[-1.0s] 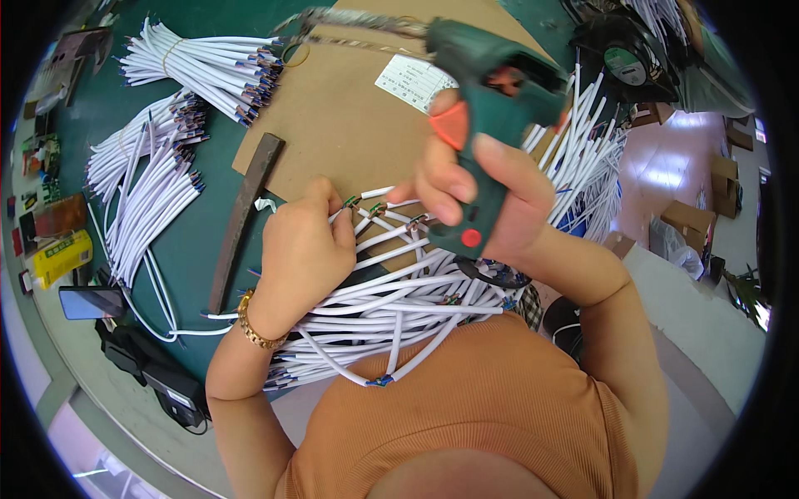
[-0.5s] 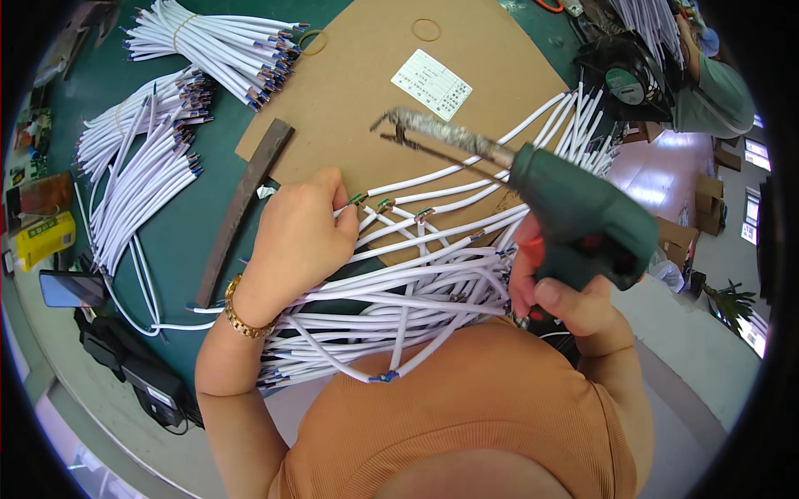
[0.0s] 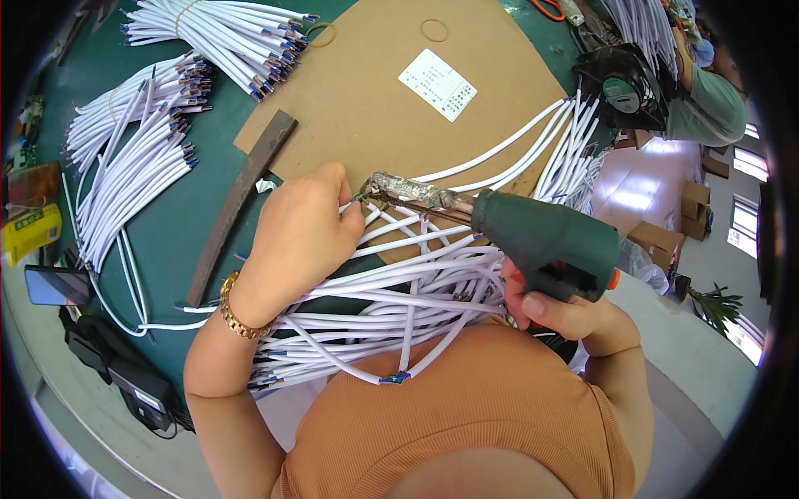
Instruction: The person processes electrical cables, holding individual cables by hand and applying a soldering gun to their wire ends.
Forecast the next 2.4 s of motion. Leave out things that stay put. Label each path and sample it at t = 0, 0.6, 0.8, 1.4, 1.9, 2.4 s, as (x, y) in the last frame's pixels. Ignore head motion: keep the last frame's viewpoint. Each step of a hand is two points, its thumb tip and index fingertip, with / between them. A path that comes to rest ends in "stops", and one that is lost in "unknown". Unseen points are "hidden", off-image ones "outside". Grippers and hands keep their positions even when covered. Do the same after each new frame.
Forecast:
green soldering gun with orange trigger: (524, 232) (509, 235) (508, 236) (510, 237) (543, 231) (706, 238)
right hand: (520, 310)/(502, 266) (507, 303)/(507, 291) (505, 304)/(506, 294) (504, 302)/(506, 299) (521, 305)/(505, 261) (693, 279)/(676, 224)

